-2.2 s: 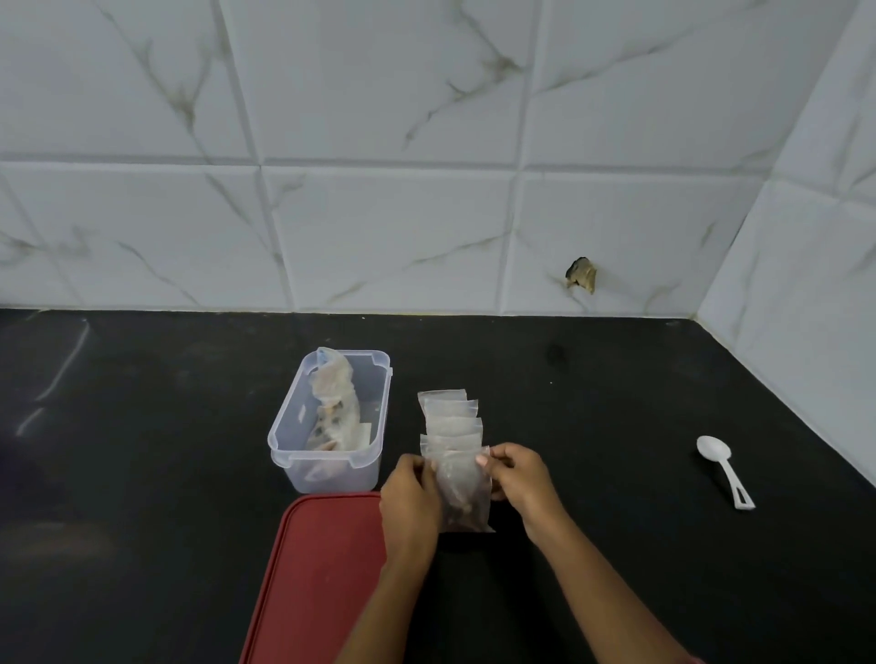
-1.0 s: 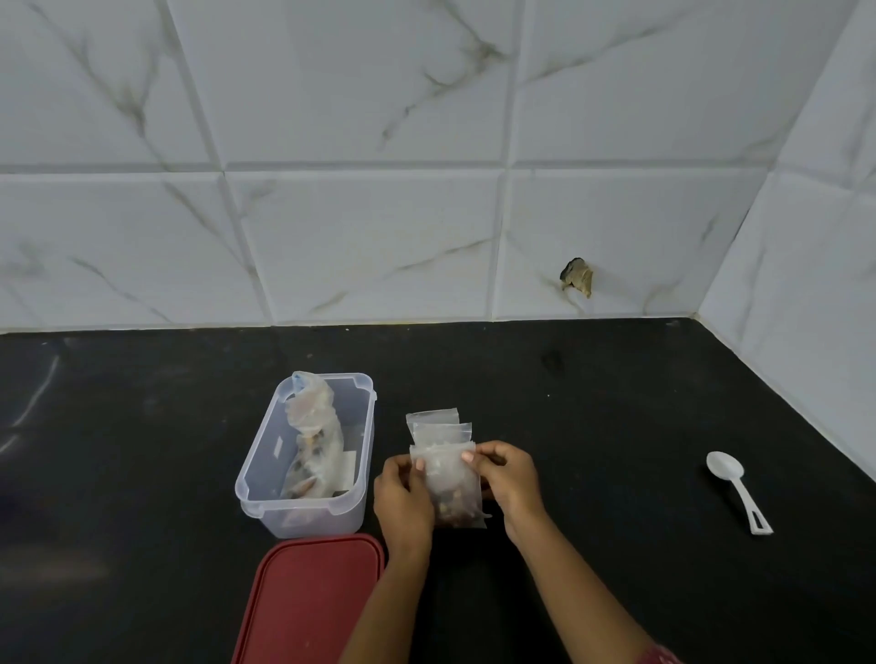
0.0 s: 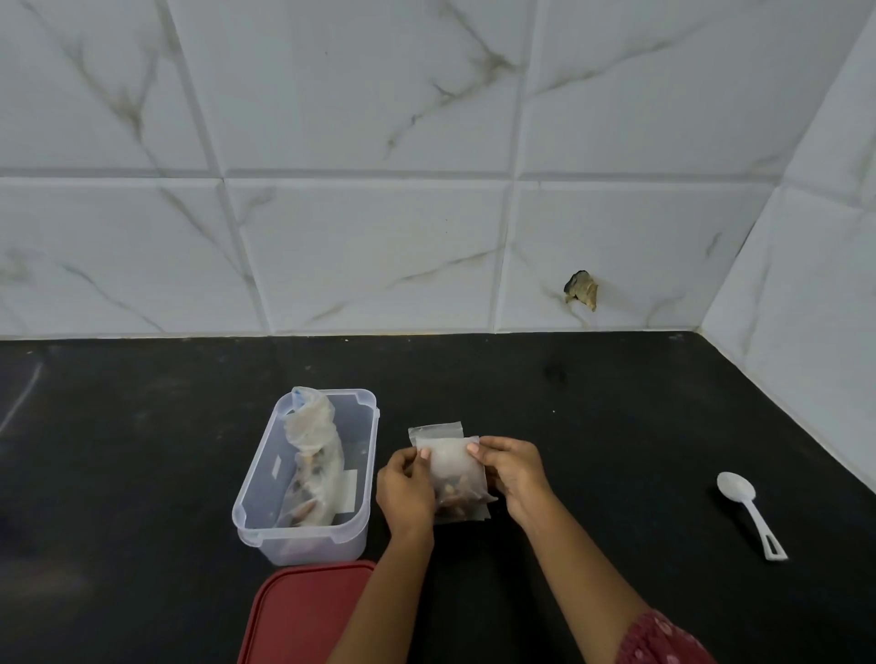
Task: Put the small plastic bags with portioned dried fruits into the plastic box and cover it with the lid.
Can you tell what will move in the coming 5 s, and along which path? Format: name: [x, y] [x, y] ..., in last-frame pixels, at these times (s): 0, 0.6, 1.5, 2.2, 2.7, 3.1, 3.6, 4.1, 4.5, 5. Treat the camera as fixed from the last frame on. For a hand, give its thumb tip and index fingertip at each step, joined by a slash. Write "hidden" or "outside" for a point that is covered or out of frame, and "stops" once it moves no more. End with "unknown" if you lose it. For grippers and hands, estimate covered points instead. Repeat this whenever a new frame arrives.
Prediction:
stack of small plastic bags of dried fruit: [453, 476] [455, 477] [452, 455] [383, 395] [325, 435] [333, 472] [338, 470] [339, 470] [334, 477] [334, 477]
red plastic lid: [298, 620] [298, 620] [298, 620] [298, 620] [298, 620] [298, 620] [298, 620] [298, 620] [298, 620] outside
left hand: [422, 447]/[428, 449] [427, 455]/[429, 447] [418, 437]/[421, 433] [345, 367]/[344, 361] [290, 417]/[292, 411] [299, 445]/[303, 440] [336, 501]/[321, 437] [330, 483]/[306, 421] [271, 497]/[249, 468] [247, 616]/[247, 595]
right hand: [465, 450]/[470, 443] [470, 452]/[469, 450] [467, 433]/[461, 429] [403, 368]/[402, 357] [347, 408]/[345, 400] [357, 427]/[357, 422] [351, 452]/[357, 443] [336, 441]/[337, 419] [386, 590]/[362, 574] outside/[337, 633]

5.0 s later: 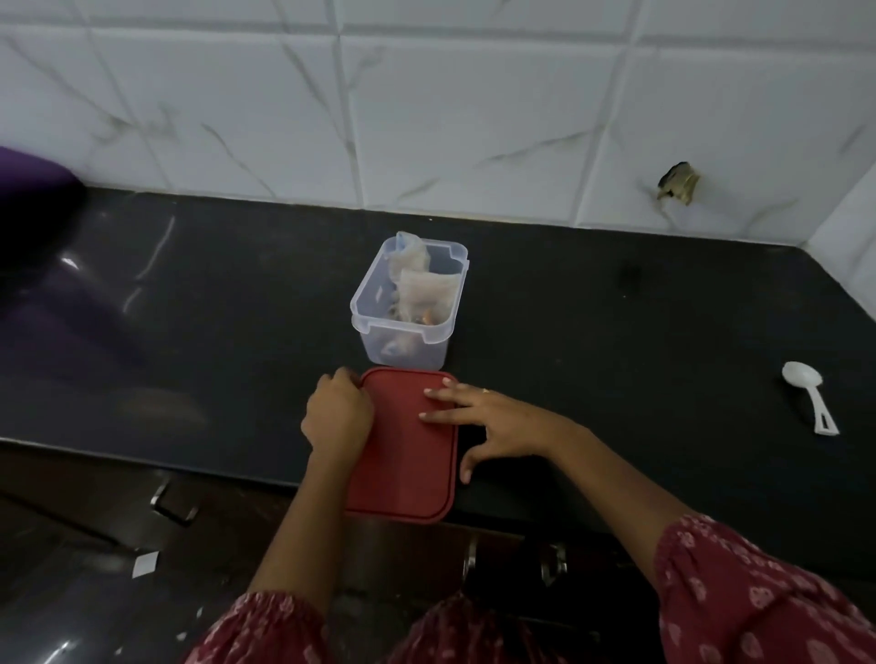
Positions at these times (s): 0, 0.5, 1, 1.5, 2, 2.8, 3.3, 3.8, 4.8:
red plastic lid: [400, 442] [392, 383] [422, 281] [414, 283] [416, 289] [417, 298] [416, 302] [405, 298] [405, 298]
left hand: [356, 385]/[353, 377] [311, 316]/[355, 370] [365, 272]/[357, 269] [358, 262]/[367, 281] [371, 263]/[367, 254] [387, 232]/[390, 240] [384, 235]/[384, 245] [463, 223]/[448, 200] [786, 380]/[763, 359]
right hand: [454, 470]/[420, 411] [455, 381]/[436, 374] [477, 266]/[461, 280] [460, 254]/[468, 253] [460, 270]/[462, 260] [461, 246]/[456, 247] [462, 246]/[455, 254] [516, 237]/[509, 241] outside/[830, 380]

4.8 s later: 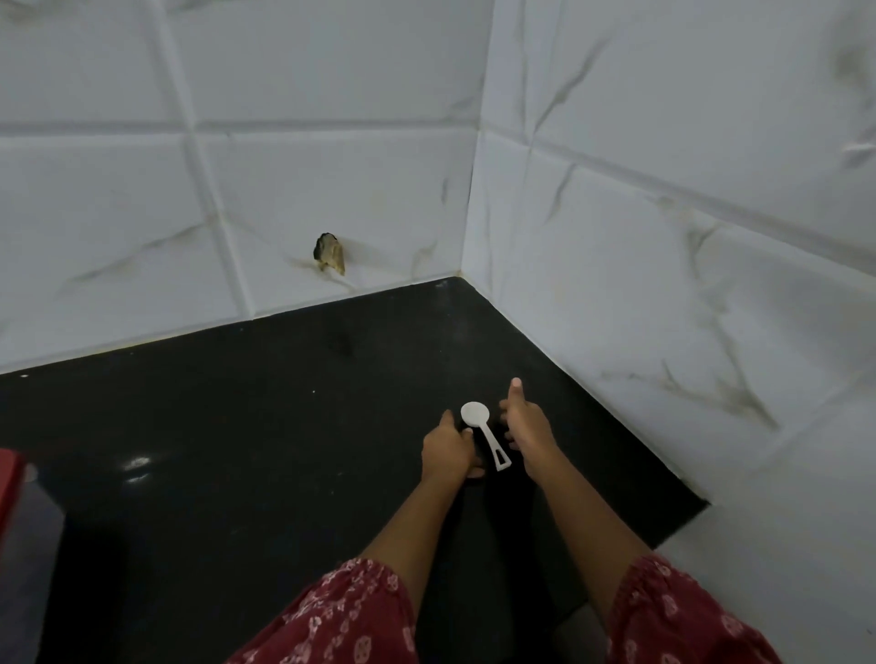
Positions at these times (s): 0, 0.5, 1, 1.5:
white plastic measuring spoon: [486, 433] [442, 416] [203, 459] [124, 515]
left hand: [464, 430]/[447, 410] [437, 419]/[428, 385] [193, 467]/[177, 422] [114, 525]/[111, 514]
right hand: [515, 380]/[497, 406] [460, 380]/[439, 397] [205, 469]/[208, 432] [115, 545]/[127, 498]

